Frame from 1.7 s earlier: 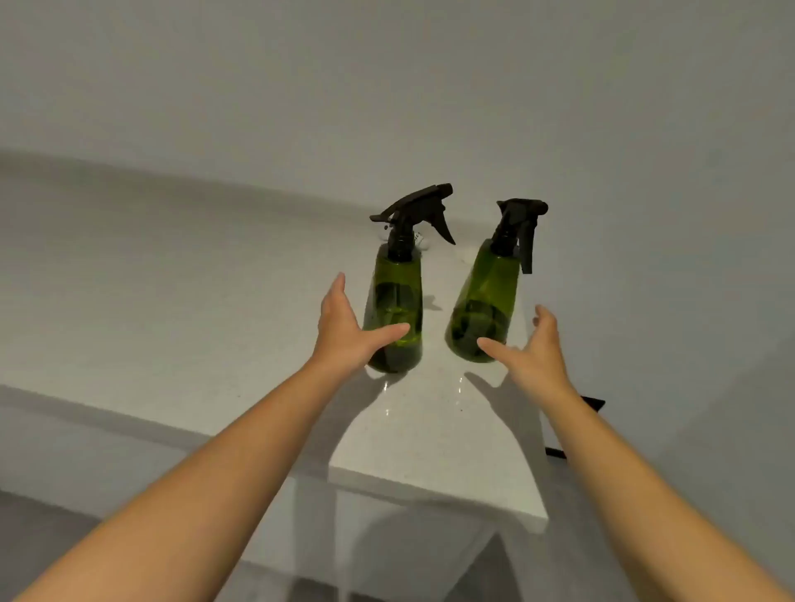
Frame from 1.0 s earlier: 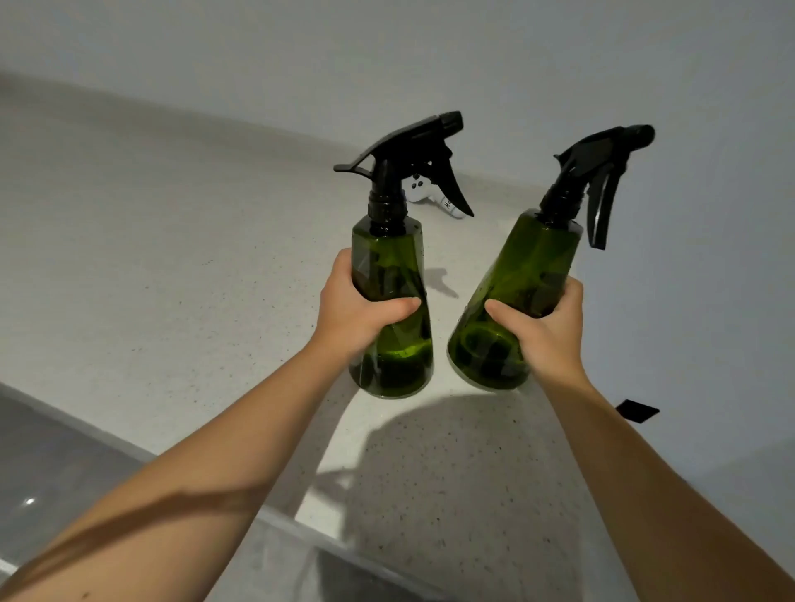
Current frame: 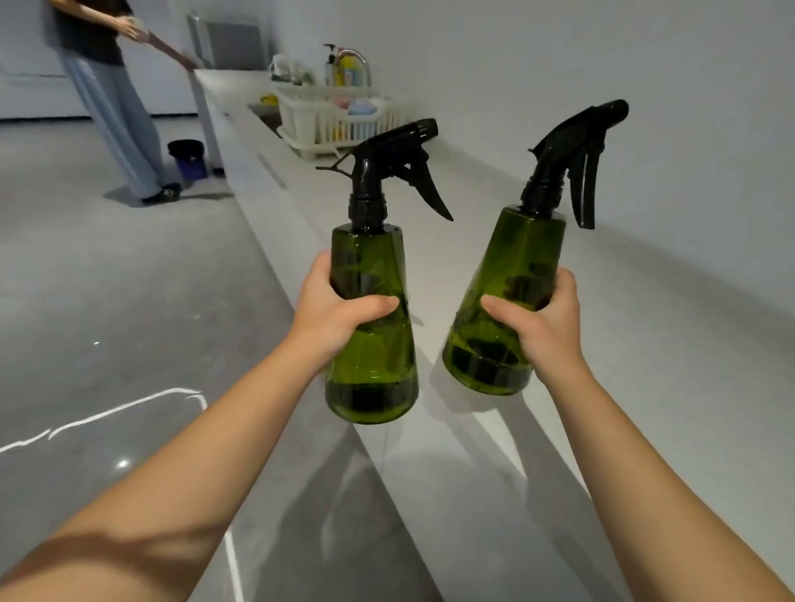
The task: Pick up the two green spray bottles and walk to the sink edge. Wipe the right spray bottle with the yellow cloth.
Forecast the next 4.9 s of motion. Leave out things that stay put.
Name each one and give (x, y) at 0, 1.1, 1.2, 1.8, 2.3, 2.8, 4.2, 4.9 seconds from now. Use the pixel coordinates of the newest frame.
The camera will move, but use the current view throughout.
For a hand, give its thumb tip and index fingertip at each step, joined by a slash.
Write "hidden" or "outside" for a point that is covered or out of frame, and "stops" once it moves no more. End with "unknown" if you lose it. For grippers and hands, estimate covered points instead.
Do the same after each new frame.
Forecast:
green spray bottle with black trigger: (370, 283) (172, 128) (163, 117) (162, 81) (182, 66) (226, 54) (266, 61) (266, 61)
green spray bottle with black trigger: (519, 263) (227, 116) (216, 106) (203, 75) (220, 66) (252, 58) (256, 49) (261, 61)
left hand: (400, 296)/(366, 250) (188, 133)/(165, 117) (177, 123)/(156, 108) (172, 86)/(157, 75) (190, 72)/(181, 61) (231, 62)/(225, 52) (245, 57)/(268, 63) (254, 71)/(266, 71)
right hand: (481, 295)/(527, 261) (216, 131)/(234, 117) (204, 120)/(222, 108) (195, 85)/(207, 76) (211, 74)/(225, 68) (246, 67)/(257, 61) (251, 55)/(265, 56) (271, 99)/(282, 96)

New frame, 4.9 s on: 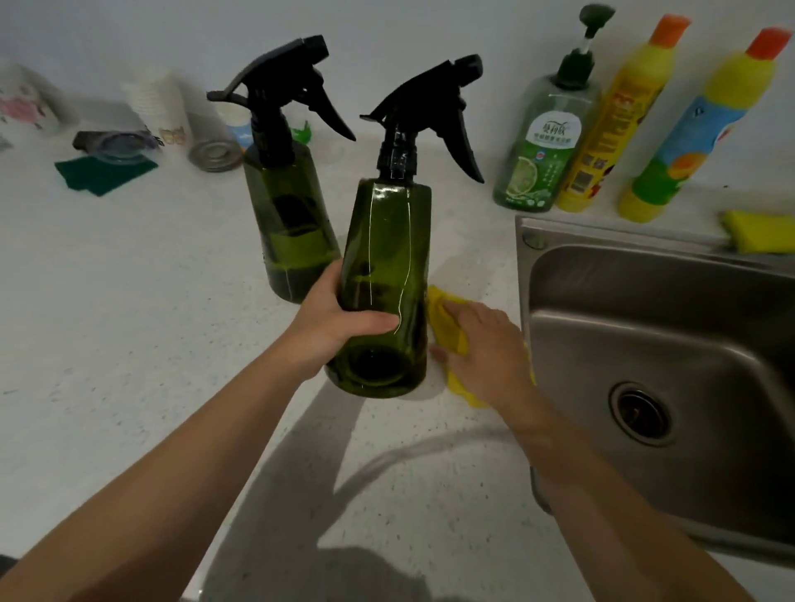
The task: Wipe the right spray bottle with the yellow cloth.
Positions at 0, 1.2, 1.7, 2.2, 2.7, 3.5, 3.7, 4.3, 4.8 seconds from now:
green spray bottle with black trigger: (389, 242) (435, 222) (441, 182) (466, 178) (422, 177) (434, 186) (444, 195) (428, 178) (467, 187)
yellow cloth: (462, 348) (483, 255) (479, 315) (513, 247) (460, 232) (478, 256) (491, 215) (459, 277) (508, 247)
left hand: (404, 323)/(386, 260) (451, 306)/(421, 197) (470, 246)/(427, 168) (463, 237)/(464, 166) (450, 207)/(417, 150) (450, 219)/(439, 164) (450, 215)/(444, 162) (446, 170)/(421, 133) (481, 195)/(483, 157)
right hand: (429, 340)/(446, 296) (488, 182)/(484, 156) (474, 260)/(484, 213) (524, 178)/(531, 143) (456, 200)/(457, 152) (489, 180)/(489, 146) (510, 123)/(494, 103) (452, 254)/(464, 189) (518, 182)/(530, 118)

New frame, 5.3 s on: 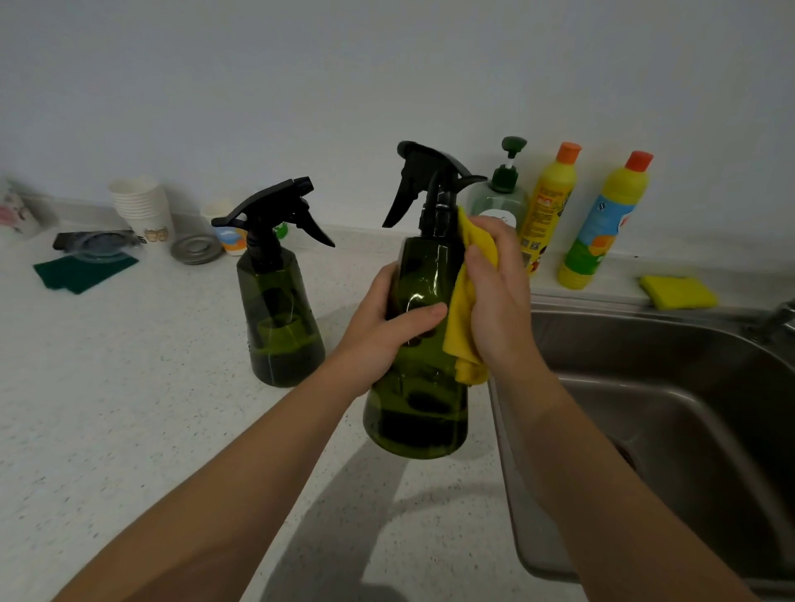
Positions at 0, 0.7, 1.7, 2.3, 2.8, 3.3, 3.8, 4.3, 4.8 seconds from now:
green spray bottle with black trigger: (425, 304) (416, 283) (404, 303) (420, 284) (418, 308) (412, 307) (413, 295) (411, 314) (394, 311)
yellow cloth: (468, 298) (438, 337) (439, 311) (444, 338) (461, 320) (450, 312) (438, 347) (453, 331) (428, 363)
left hand: (451, 309)/(430, 260) (415, 258)/(408, 233) (425, 273)/(411, 246) (415, 256)/(430, 241) (440, 275)/(429, 246) (429, 260)/(423, 245) (414, 253)/(428, 252) (435, 282)/(432, 254) (405, 255)/(403, 257)
right hand: (466, 245)/(458, 214) (423, 311)/(448, 263) (427, 280)/(431, 238) (427, 308)/(451, 256) (461, 243)/(443, 236) (443, 274)/(438, 238) (423, 325)/(441, 271) (445, 287)/(451, 246) (410, 351)/(421, 293)

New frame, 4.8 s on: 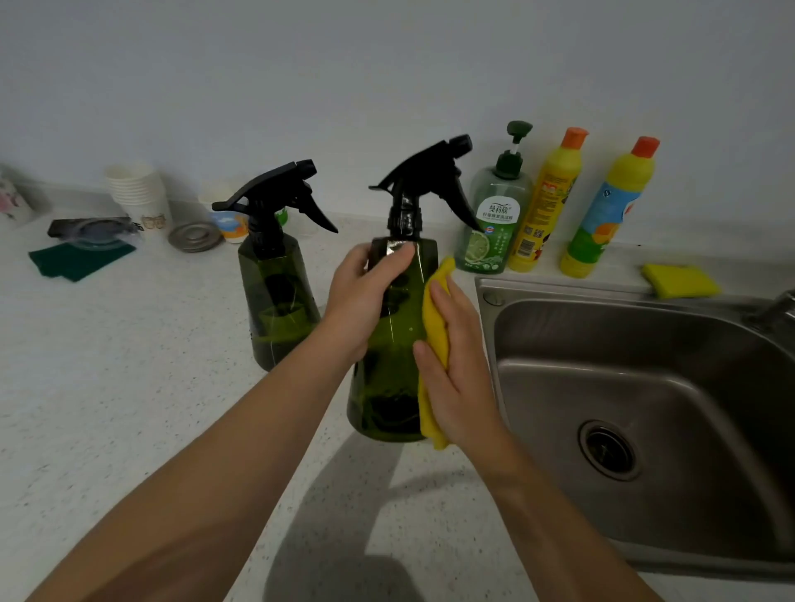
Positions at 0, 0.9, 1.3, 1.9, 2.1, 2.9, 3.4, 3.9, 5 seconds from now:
green spray bottle with black trigger: (399, 298) (416, 283) (404, 298) (439, 289) (445, 280) (393, 265) (409, 282) (409, 273) (417, 318)
yellow cloth: (435, 350) (455, 323) (434, 291) (472, 330) (493, 321) (432, 345) (449, 301) (446, 373) (482, 268)
left hand: (410, 241)/(408, 243) (433, 255)/(430, 224) (415, 251)/(419, 241) (437, 246)/(441, 237) (443, 255)/(453, 235) (404, 222)/(393, 210) (429, 252)/(406, 217) (425, 238)/(400, 213) (433, 304)/(410, 257)
right hand: (416, 338)/(427, 279) (446, 277)/(461, 231) (419, 267)/(426, 220) (423, 309)/(474, 248) (452, 293)/(489, 234) (425, 332)/(417, 287) (447, 248)/(443, 214) (444, 333)/(452, 292) (478, 226)/(486, 195)

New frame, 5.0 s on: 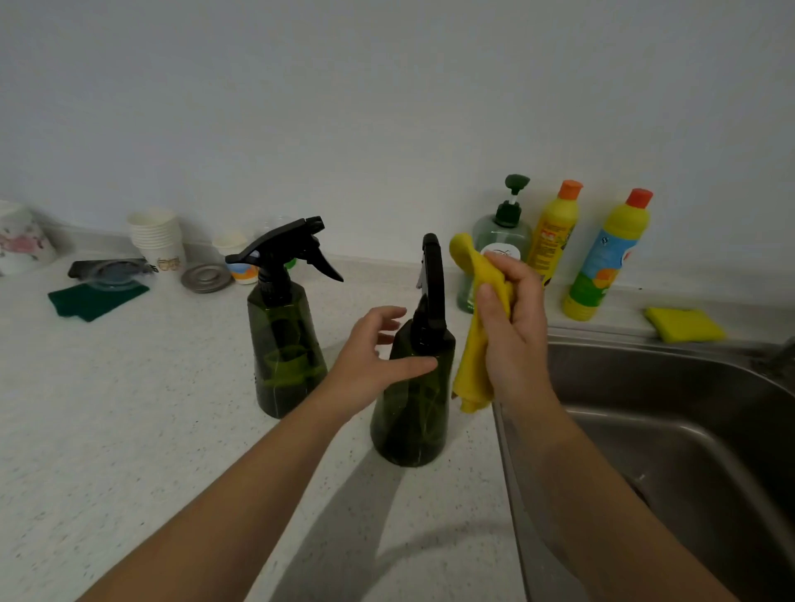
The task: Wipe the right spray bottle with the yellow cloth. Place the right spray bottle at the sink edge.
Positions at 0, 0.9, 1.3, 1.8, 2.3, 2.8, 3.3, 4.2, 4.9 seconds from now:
green spray bottle with black trigger: (419, 366) (400, 360) (400, 363) (395, 358) (396, 360) (409, 365) (436, 369) (401, 359) (397, 369)
yellow cloth: (481, 320) (423, 361) (471, 303) (444, 315) (473, 267) (440, 317) (507, 331) (465, 433) (464, 444)
left hand: (435, 353)/(412, 305) (407, 348)/(407, 313) (429, 345)/(399, 305) (413, 347)/(411, 299) (412, 364)/(408, 312) (433, 368)/(425, 315) (457, 377)/(447, 323) (412, 361)/(395, 318) (418, 378)/(398, 316)
right hand: (476, 281)/(484, 251) (425, 317)/(420, 297) (493, 259)/(494, 230) (446, 262)/(431, 261) (500, 232)/(492, 217) (426, 250)/(426, 266) (491, 255)/(483, 271) (446, 385)/(454, 380) (406, 298)/(446, 248)

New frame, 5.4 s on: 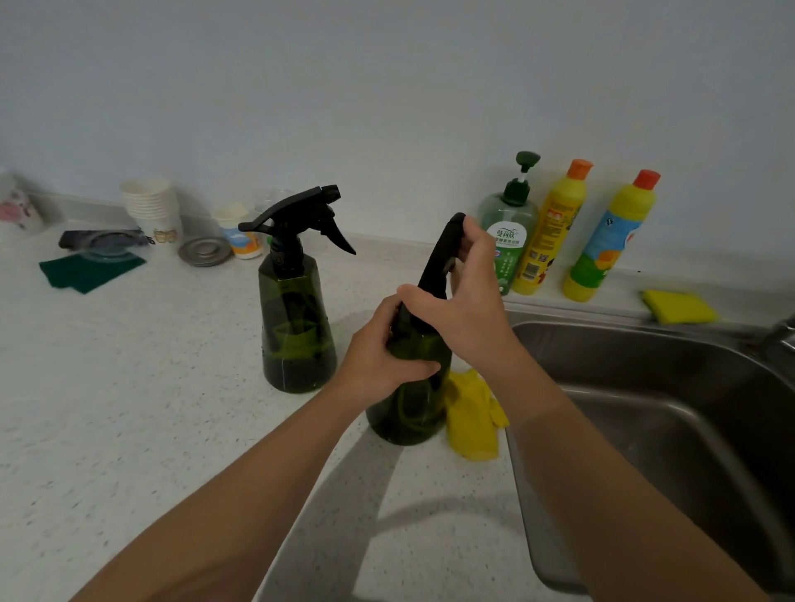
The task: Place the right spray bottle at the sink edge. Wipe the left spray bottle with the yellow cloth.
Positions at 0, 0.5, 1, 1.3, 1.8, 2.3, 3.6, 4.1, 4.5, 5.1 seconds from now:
green spray bottle with black trigger: (416, 344) (424, 343) (427, 340) (428, 338) (426, 340) (424, 326) (444, 218) stops
yellow cloth: (473, 415) (473, 415) (473, 415) (473, 415) (473, 415) (473, 415) (473, 415) (458, 409) (422, 401) (364, 358)
left hand: (441, 362)/(420, 298) (450, 369)/(422, 301) (446, 370)/(424, 316) (443, 368)/(431, 313) (452, 376)/(426, 308) (416, 391)/(392, 333) (438, 275)/(419, 232) (431, 343)/(421, 315) (364, 362)/(334, 328) (322, 318)/(286, 279)
right hand: (392, 285)/(453, 218) (410, 279)/(430, 226) (431, 284)/(413, 241) (439, 278)/(414, 245) (440, 284)/(446, 236) (407, 366)/(432, 313) (440, 268)/(455, 237) (437, 380)/(452, 348) (414, 379)/(413, 351) (357, 317)/(367, 306)

